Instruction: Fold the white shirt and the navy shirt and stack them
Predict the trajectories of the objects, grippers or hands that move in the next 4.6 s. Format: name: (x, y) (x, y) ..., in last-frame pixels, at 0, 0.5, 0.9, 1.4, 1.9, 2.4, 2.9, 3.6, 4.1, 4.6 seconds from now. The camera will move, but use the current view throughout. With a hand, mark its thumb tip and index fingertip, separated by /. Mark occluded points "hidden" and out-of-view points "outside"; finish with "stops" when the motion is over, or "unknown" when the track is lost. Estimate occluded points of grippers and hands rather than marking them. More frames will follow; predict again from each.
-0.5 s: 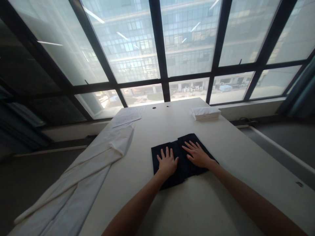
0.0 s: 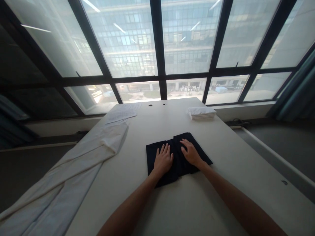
navy shirt: (177, 158) (178, 158) (177, 157) (161, 163) (160, 163) (163, 159) (163, 164) (164, 159) (169, 152) (171, 150)
left hand: (172, 154)/(171, 145) (172, 153)/(171, 145) (172, 152)/(171, 144) (149, 138)/(158, 141) (152, 147)/(157, 147) (153, 148)/(157, 147) (160, 149)/(162, 142) (157, 146)/(156, 141) (153, 148)/(153, 148) (174, 165)/(177, 152)
right hand: (182, 147)/(179, 141) (198, 144)/(199, 146) (192, 144)/(189, 137) (157, 155)/(157, 146) (167, 182)/(160, 164) (173, 176)/(161, 174) (171, 160)/(165, 155) (178, 172)/(167, 167) (186, 146)/(185, 147) (193, 144)/(189, 142)

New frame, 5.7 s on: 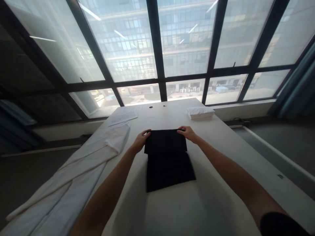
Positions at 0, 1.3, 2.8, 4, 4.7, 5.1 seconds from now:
navy shirt: (167, 159) (169, 160) (170, 170) (169, 169) (173, 157) (179, 151)
left hand: (152, 132)/(151, 130) (153, 140)/(149, 143) (145, 177)/(159, 172) (141, 182)/(144, 175) (157, 164)/(158, 162) (170, 158)/(171, 155)
right hand: (177, 131)/(178, 131) (176, 136)/(177, 135) (192, 161)/(180, 159) (193, 165)/(192, 159) (192, 148)/(184, 152) (185, 151)/(185, 148)

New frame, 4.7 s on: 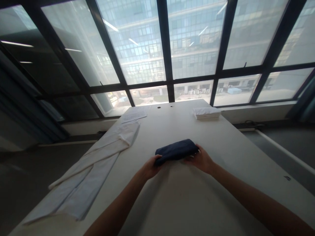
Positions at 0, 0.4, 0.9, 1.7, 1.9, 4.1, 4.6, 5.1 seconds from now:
navy shirt: (176, 151) (182, 146) (206, 108) hidden hidden (205, 109) stops
left hand: (162, 156)/(163, 154) (174, 151)/(175, 149) (172, 152)/(175, 152) (173, 156)/(174, 156) (172, 157)/(174, 157) unknown
right hand: (194, 144)/(188, 147) (188, 147)/(188, 144) (209, 109)/(212, 106) unknown

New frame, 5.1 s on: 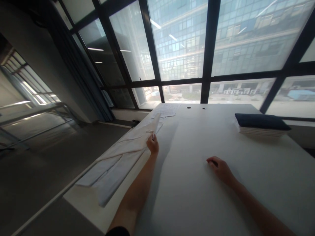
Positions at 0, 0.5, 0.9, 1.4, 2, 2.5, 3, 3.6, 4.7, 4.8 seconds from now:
white shirt: (133, 142) (152, 141) (159, 142) (164, 145) (166, 146) (181, 146) (195, 149) (195, 152) (198, 176) (198, 173)
left hand: (154, 135)/(155, 135) (179, 147)/(180, 145) (187, 150)/(189, 146) (178, 158)/(181, 155) (148, 161)/(148, 152) (149, 160)/(142, 146) (156, 159)/(159, 150) (155, 153)/(156, 147) (192, 143)/(194, 142) (192, 141)/(194, 141)
right hand: (210, 162)/(207, 162) (210, 162)/(207, 162) (210, 161)/(207, 162) (209, 162)/(206, 161) (167, 160)/(164, 159) (205, 156)/(202, 158) (204, 155)/(203, 149) (192, 164)/(191, 152) (207, 144)/(202, 143) (207, 141)/(202, 139)

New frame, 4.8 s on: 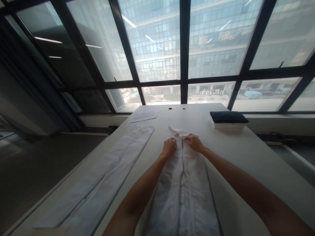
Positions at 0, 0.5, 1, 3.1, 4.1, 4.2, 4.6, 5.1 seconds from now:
white shirt: (183, 174) (184, 167) (183, 166) (183, 154) (182, 157) (182, 156) (182, 155) (177, 161)
white shirt: (110, 167) (110, 167) (110, 167) hidden (96, 166) stops
left hand: (175, 143)/(177, 142) (181, 134)/(183, 129) (178, 187)/(179, 171) unknown
right hand: (189, 141)/(185, 139) (190, 141)/(190, 135) (195, 191)/(191, 175) (193, 169)/(190, 158) (182, 161)/(181, 154) (180, 160)/(180, 153) (180, 160)/(183, 152) (182, 161)/(183, 153)

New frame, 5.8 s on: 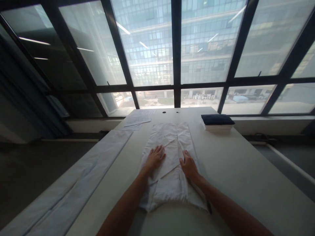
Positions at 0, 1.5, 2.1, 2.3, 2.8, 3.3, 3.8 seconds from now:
left hand: (165, 154)/(165, 148) (148, 154)/(146, 149) (138, 155)/(139, 152) stops
right hand: (182, 159)/(182, 151) (198, 167)/(198, 158) (199, 167)/(198, 158) (200, 167)/(198, 158) (200, 167)/(198, 159) (200, 166)/(198, 158) (187, 155)/(188, 150)

